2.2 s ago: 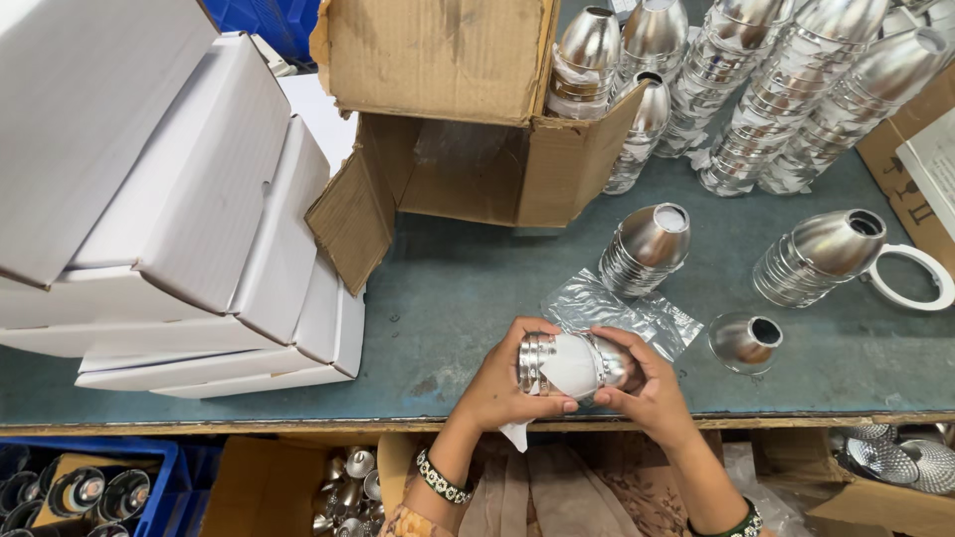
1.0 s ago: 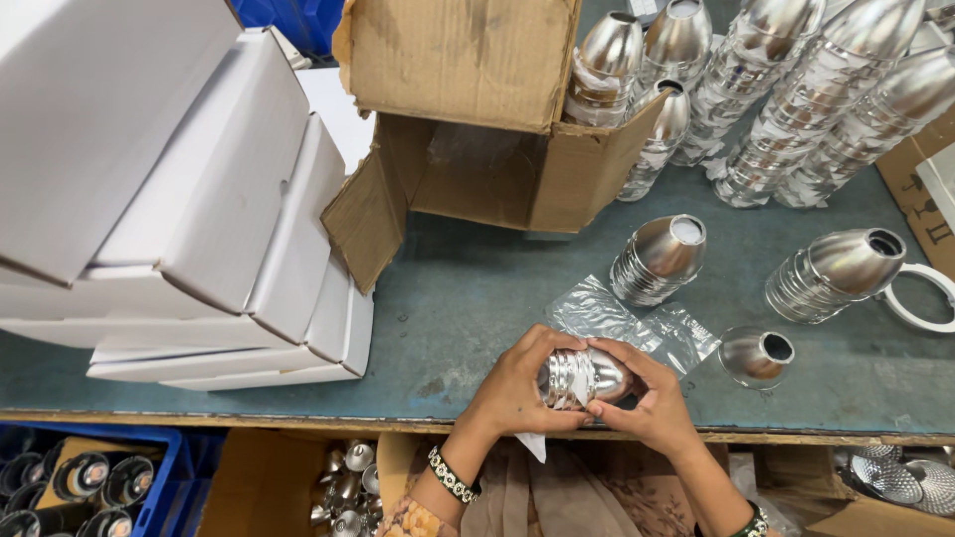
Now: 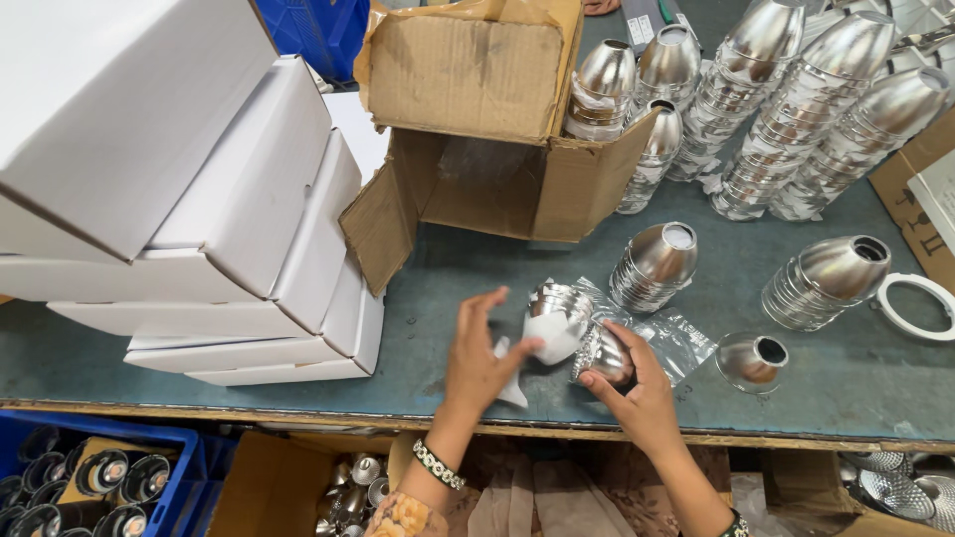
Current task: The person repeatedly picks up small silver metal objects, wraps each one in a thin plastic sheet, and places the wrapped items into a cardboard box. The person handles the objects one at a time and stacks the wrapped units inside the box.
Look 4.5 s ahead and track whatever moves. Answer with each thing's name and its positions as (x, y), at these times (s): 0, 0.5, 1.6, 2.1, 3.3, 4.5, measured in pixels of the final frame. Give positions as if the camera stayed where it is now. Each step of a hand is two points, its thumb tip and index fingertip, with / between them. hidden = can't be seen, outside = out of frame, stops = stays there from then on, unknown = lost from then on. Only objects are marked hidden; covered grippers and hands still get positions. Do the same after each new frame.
short stack of silver cones with paper liners: (557, 319) (542, 314) (541, 260) stops
silver metal cone: (604, 355) (604, 363) (590, 372) (584, 379) (712, 358) (755, 352)
silver metal cone: hidden hidden hidden hidden (536, 354) (555, 360)
white tissue paper wad: (510, 380) (510, 380) hidden hidden (517, 390) (529, 394)
left hand: (542, 344)/(501, 288) (542, 350)/(513, 299) (599, 373)/(589, 328) (596, 375)/(585, 335) (504, 325)/(540, 320) (538, 335)/(560, 328)
right hand: (582, 378)/(605, 325) (580, 383)/(609, 328) (568, 404)/(597, 332) (564, 410)/(583, 333) (664, 391)/(761, 345) (596, 378)/(604, 353)

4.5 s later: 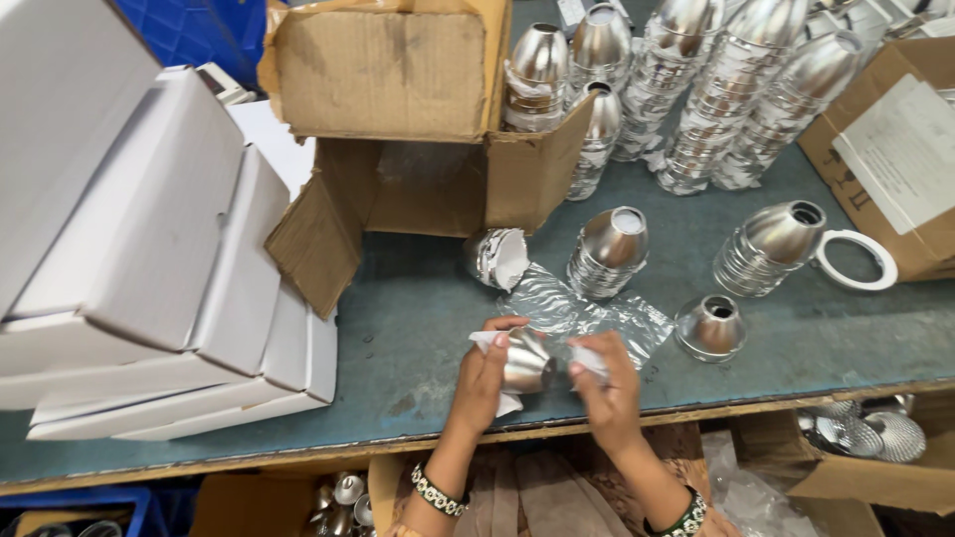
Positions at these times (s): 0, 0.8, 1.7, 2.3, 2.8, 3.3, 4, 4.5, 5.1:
silver metal cone: (522, 359) (526, 376) (729, 333) stops
tall stack of silver cones with paper liners: (606, 254) (606, 254) (606, 254) (606, 254) (606, 254) (606, 254) (610, 245) (582, 294) (563, 334)
white tissue paper wad: (500, 397) (501, 407) (498, 364) (541, 377) (514, 385) (515, 384) (517, 382) (507, 365) (517, 370)
left hand: (502, 335)/(525, 323) (502, 335)/(529, 330) (493, 331)/(512, 326) (501, 335)/(505, 316) (484, 365)/(506, 327) (505, 384)/(526, 420) (539, 358)/(531, 386) (563, 370)/(510, 319) (569, 385)/(515, 313)
right hand: (565, 368)/(571, 343) (517, 415)/(541, 347) (715, 354)/(762, 306) (591, 372)/(585, 350) (516, 425)/(487, 385) (532, 418)/(548, 341) (590, 254)/(657, 196) (614, 278)/(632, 248) (616, 302)/(618, 275)

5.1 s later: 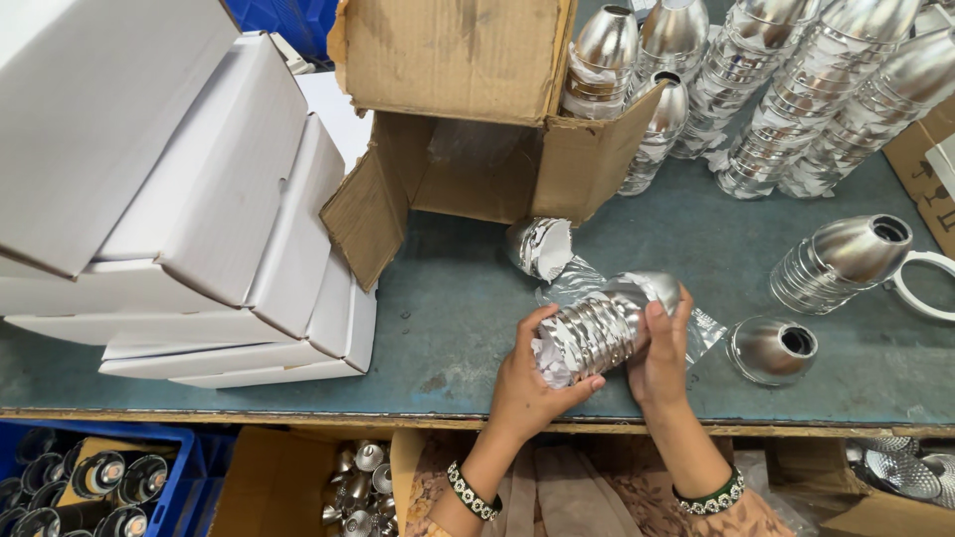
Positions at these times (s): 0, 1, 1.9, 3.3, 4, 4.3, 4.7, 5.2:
tall stack of silver cones with paper liners: (600, 331) (540, 313) (565, 292) stops
silver metal cone: hidden (681, 285) (680, 307) (681, 360) (780, 350) stops
silver metal cone: hidden hidden hidden (602, 362) (605, 358) (602, 353) (572, 350) (597, 359)
white tissue paper wad: (549, 362) hidden (554, 354) (570, 368) (556, 371) (550, 372) (542, 373) (561, 387)
white paper liner: hidden hidden hidden (626, 366) (626, 364) (652, 347) (621, 319) (652, 344)
left hand: (602, 383)/(552, 304) (563, 351)/(502, 304) (601, 365)/(553, 306) (605, 385)/(602, 327) (601, 368)/(603, 320) (598, 364)/(601, 316) (542, 339)/(581, 310) (575, 350)/(598, 322)
right hand: (659, 304)/(664, 277) (657, 304)/(710, 261) (646, 334)/(699, 293) (674, 389)/(689, 329) (637, 400)/(678, 340) (657, 349)/(665, 326) (635, 323)/(639, 302) (643, 363)/(643, 325)

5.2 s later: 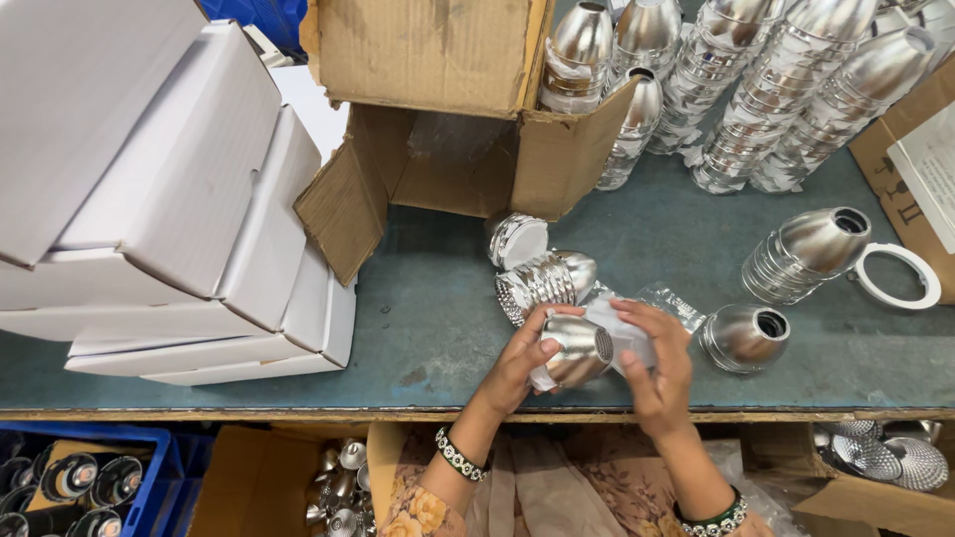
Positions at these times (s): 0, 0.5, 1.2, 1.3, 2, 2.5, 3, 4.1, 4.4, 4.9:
tall stack of silver cones with paper liners: (545, 283) (545, 283) (545, 283) (545, 283) (545, 283) (545, 283) (545, 283) (530, 327) (538, 327) (510, 315)
silver metal cone: (575, 351) (612, 329) (753, 340) (781, 323) (753, 334) stops
white tissue paper wad: (540, 379) (567, 346) (586, 354) (584, 355) (574, 342) (541, 349) (486, 357) (507, 320) (500, 325) (456, 370)
left hand: (553, 342)/(577, 315) (587, 357)/(584, 296) (618, 376)/(592, 324) (617, 372)/(590, 323) (598, 350)/(578, 312) (513, 319)/(552, 301) (457, 324)/(481, 327) (533, 314)/(527, 296) (523, 320)/(522, 301) (482, 340)/(480, 340)
right hand: (619, 354)/(619, 317) (621, 363)/(616, 301) (723, 369)/(786, 321) (746, 338)/(816, 308) (600, 339)/(601, 305) (549, 364)/(545, 348) (525, 400)/(540, 354) (527, 370)/(554, 300) (529, 364)/(565, 301) (511, 359)/(541, 291)

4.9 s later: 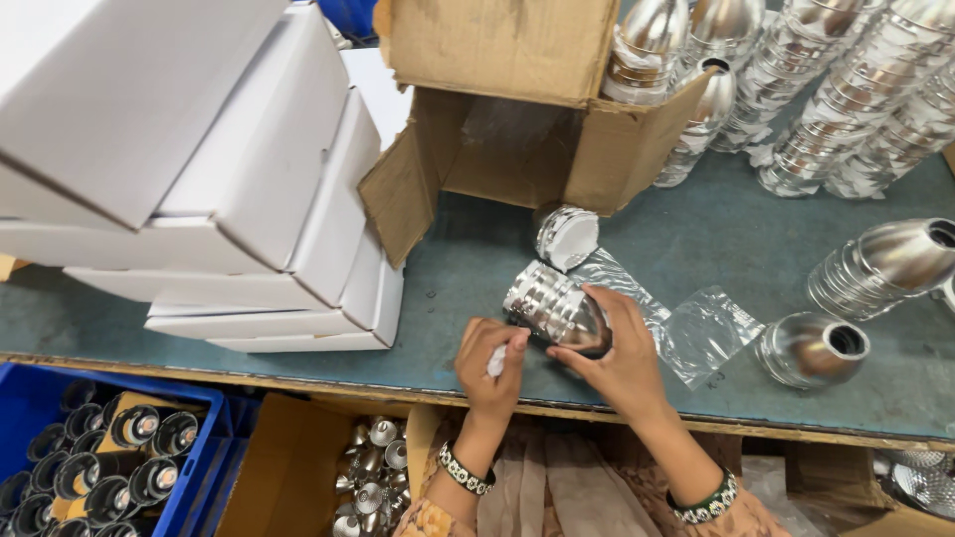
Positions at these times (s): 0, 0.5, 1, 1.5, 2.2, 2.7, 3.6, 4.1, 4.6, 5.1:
tall stack of silver cones with paper liners: (555, 309) (527, 282) stops
silver metal cone: hidden (588, 340) (621, 343) (594, 366) (597, 373) (619, 358) (855, 346) (831, 332) stops
silver metal cone: hidden hidden hidden hidden hidden (553, 337) (562, 347) (568, 348) (565, 349) (777, 353)
white tissue paper wad: (497, 359) (514, 339) (536, 351) (556, 363) (561, 414) (528, 381) (525, 386) (537, 389) (535, 393) (523, 386)
white paper liner: hidden hidden hidden hidden hidden (559, 335) (565, 347) (572, 347) (649, 405) (844, 403)
left hand: (525, 332)/(522, 332) (544, 320)/(533, 304) (556, 349)/(543, 336) (579, 361)/(572, 351) (577, 367)/(572, 386) (512, 328)/(540, 325) (526, 337)/(550, 344) (542, 337)/(549, 357) (538, 340)/(549, 353) (524, 347)/(537, 372)
right hand: (552, 353)/(588, 287) (561, 358)/(587, 301) (591, 372)/(633, 308) (568, 390)/(589, 330) (566, 405)/(590, 328) (578, 392)/(627, 316) (810, 377)/(903, 319) (571, 403)/(602, 342) (615, 392)/(632, 362) (782, 364)/(804, 371)

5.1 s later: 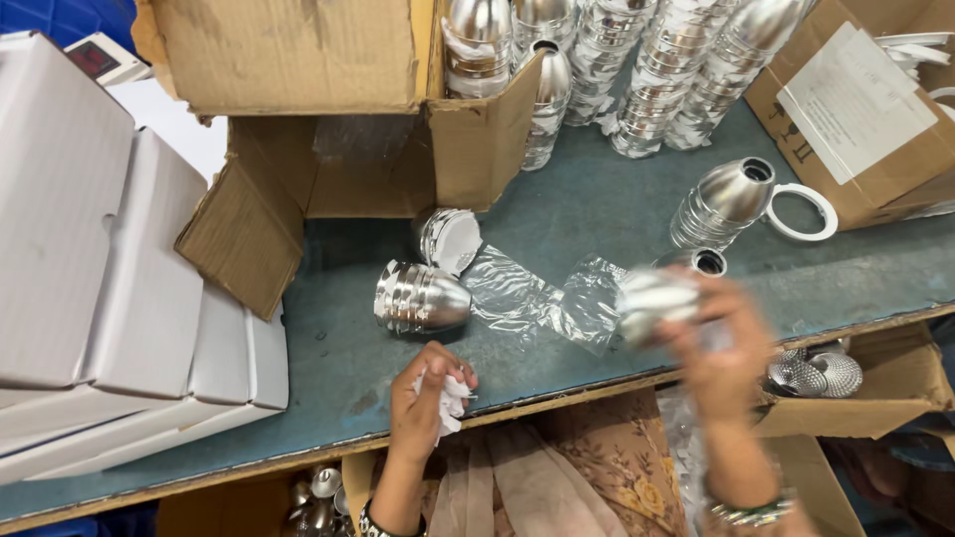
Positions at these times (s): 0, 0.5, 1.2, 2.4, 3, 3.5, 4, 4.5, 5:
tall stack of silver cones with paper liners: (421, 298) (421, 298) (421, 298) (432, 311) (453, 321) (454, 329) (454, 327) (463, 321) (480, 308)
silver metal cone: (657, 306) (697, 272) (689, 264) stops
white tissue paper wad: (446, 400) (453, 399) (444, 383) (407, 338) (421, 345) (418, 349) (418, 343) (429, 360) (402, 365)
white paper liner: (716, 336) (729, 292) (722, 281) hidden hidden hidden hidden hidden hidden
left hand: (437, 361)/(458, 380) (446, 360)/(464, 379) (476, 368)/(456, 367) (438, 319)/(423, 313) (458, 335)/(440, 329) (456, 333)/(436, 352) (449, 322)/(432, 349) (436, 330)/(440, 352) (362, 323)/(399, 323)
right hand: (662, 315)/(682, 314) (677, 292)/(720, 267) (669, 285)/(714, 258) (444, 345)/(445, 279) (454, 371)/(468, 276) (453, 376)/(464, 290) (451, 369)/(465, 286) (458, 370)/(472, 274) (463, 345)/(494, 264)

